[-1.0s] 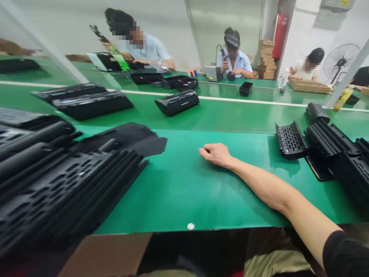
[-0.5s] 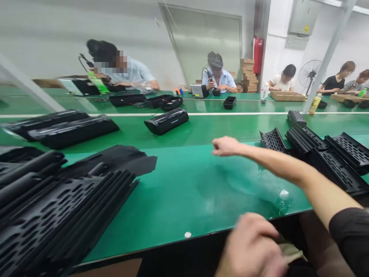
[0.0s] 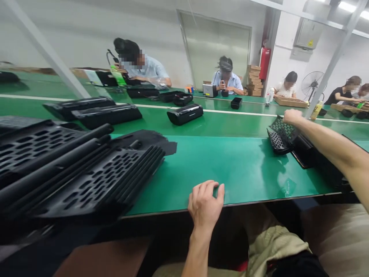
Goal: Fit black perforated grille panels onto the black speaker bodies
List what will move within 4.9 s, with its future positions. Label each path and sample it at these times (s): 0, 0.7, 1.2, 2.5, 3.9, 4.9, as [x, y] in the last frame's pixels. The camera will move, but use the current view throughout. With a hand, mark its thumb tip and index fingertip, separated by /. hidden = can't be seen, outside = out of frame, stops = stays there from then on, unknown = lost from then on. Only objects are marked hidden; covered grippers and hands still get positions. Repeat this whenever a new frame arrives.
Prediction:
black perforated grille panel: [262, 153] [230, 181] [228, 180] [229, 181] [223, 182] [221, 181]
black fabric liner sheet: [153, 142] [153, 142] [195, 145] [230, 177] [224, 176] [223, 173]
left hand: [222, 184]/[220, 185] [214, 187]/[214, 186] [186, 183]/[178, 179] [209, 179]/[207, 182] [202, 183]/[199, 183] [198, 180]/[197, 183]

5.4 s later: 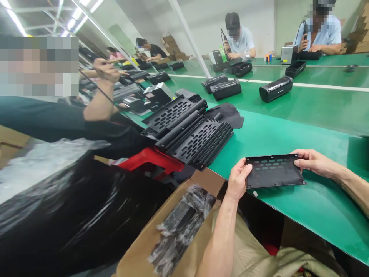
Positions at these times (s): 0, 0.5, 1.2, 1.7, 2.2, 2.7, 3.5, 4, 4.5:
black perforated grille panel: [274, 171] [272, 170] [273, 170] [275, 170] [272, 170] [274, 168] [268, 165] [265, 174] [263, 167]
black fabric liner sheet: [274, 173] [272, 173] [273, 173] [275, 173] [272, 173] [274, 170] [268, 166] [265, 174] [263, 167]
left hand: [254, 164]/[252, 163] [253, 167]/[252, 159] [253, 168]/[253, 160] [252, 169]/[253, 159] [247, 169]/[248, 158] [248, 169]/[251, 159] [262, 186]/[262, 157] [244, 190]/[250, 168] [243, 182]/[255, 164]
right hand: [294, 165]/[289, 163] [294, 166]/[287, 160] [294, 166]/[288, 162] [296, 162]/[290, 158] [297, 162]/[299, 163] [297, 163]/[301, 164] [296, 163]/[298, 168] unknown

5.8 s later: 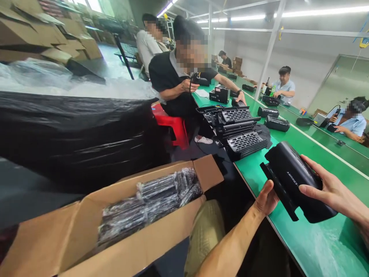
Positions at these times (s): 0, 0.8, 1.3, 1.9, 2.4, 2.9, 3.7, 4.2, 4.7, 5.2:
black perforated grille panel: [279, 192] [281, 195] [292, 178] [310, 183] [311, 179] [314, 175] [304, 174] [301, 172] [302, 176] [320, 175]
black speaker body: [300, 180] [291, 185] [295, 170] [309, 177] [310, 173] [312, 172] [305, 174] [300, 175] [300, 182] [311, 175]
left hand: [271, 181]/[284, 178] [275, 180]/[290, 173] [280, 169]/[278, 162] [283, 172]/[283, 146] [277, 168]/[273, 151] [286, 177]/[279, 149] [277, 174]/[270, 148] [279, 167]/[271, 148] [280, 178]/[270, 161] [284, 186]/[271, 172]
right hand: [300, 184]/[300, 157] [292, 187]/[292, 161] [303, 194]/[317, 177] [321, 196]/[326, 176] [338, 186]/[340, 161] [305, 196]/[315, 165] [315, 191]/[320, 163] [319, 181]/[312, 167] [316, 180]/[312, 165] [325, 183]/[312, 166]

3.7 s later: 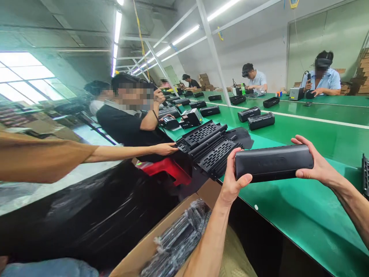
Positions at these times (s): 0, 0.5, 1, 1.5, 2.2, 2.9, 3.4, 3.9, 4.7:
black perforated grille panel: [274, 164] [274, 162] [278, 164] [292, 155] [278, 165] [321, 144] [350, 130] stops
black speaker body: [274, 163] [274, 165] [279, 170] [281, 160] [276, 170] [316, 151] [345, 136] stops
black perforated grille panel: [366, 175] [366, 175] [366, 175] [366, 175] [366, 175] [366, 175] [366, 175] outside [278, 184]
left hand: [249, 176]/[240, 150] [251, 167]/[244, 148] [260, 176]/[251, 160] [263, 183]/[253, 172] [274, 162]/[261, 154] [280, 163]/[279, 158] [280, 160]/[279, 158] [280, 159]/[280, 159] [262, 168]/[264, 169]
right hand: [294, 173]/[295, 139] [296, 161]/[293, 145] [296, 159]/[294, 143] [294, 163]/[288, 147] [287, 199]/[294, 159] unknown

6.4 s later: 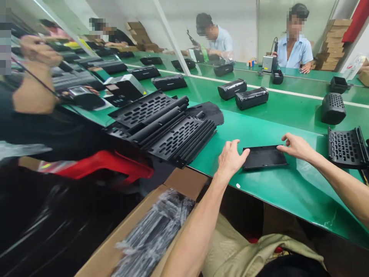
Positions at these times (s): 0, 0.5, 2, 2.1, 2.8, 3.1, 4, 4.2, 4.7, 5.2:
black perforated grille panel: [265, 158] [264, 169] [261, 184] [262, 184] [261, 183] [260, 183] [260, 185] [260, 185] [259, 185] [257, 186]
black fabric liner sheet: [265, 158] [265, 171] [262, 183] [263, 183] [262, 182] [261, 182] [261, 184] [261, 184] [260, 184] [258, 185]
left hand: [247, 151]/[242, 144] [243, 163]/[237, 160] [239, 175]/[236, 171] [238, 175]/[236, 171] [238, 176]/[236, 170] [237, 175]/[235, 169] [235, 179]/[234, 171] [234, 179]/[234, 170] [235, 181]/[234, 171] [229, 182]/[229, 171]
right hand: [278, 149]/[281, 144] [273, 157]/[277, 155] [277, 177]/[276, 175] [278, 178]/[276, 175] [279, 180]/[275, 175] [278, 179]/[274, 175] [278, 179]/[274, 175] [278, 179]/[274, 175] [278, 180]/[273, 175] [279, 175]/[272, 172]

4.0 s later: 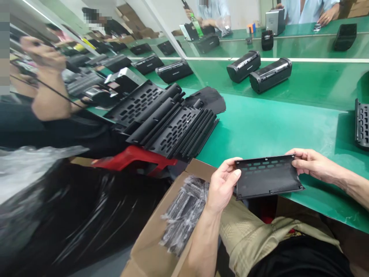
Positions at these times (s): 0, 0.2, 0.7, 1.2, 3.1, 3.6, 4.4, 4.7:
black perforated grille panel: [268, 177] [269, 176] [268, 177] [265, 179] hidden [247, 159] [251, 168] [254, 167]
black fabric liner sheet: [268, 179] [269, 178] [268, 180] [265, 182] hidden [247, 159] hidden hidden
black speaker body: [271, 75] [271, 75] [271, 75] [271, 75] [279, 57] [267, 74] [166, 229] [174, 230]
right hand: [289, 168]/[284, 162] [290, 168]/[284, 162] [289, 169]/[284, 163] [290, 165]/[282, 160] [297, 52]/[293, 62] [307, 77]/[291, 74] [266, 160]/[252, 118] [265, 163]/[251, 122]

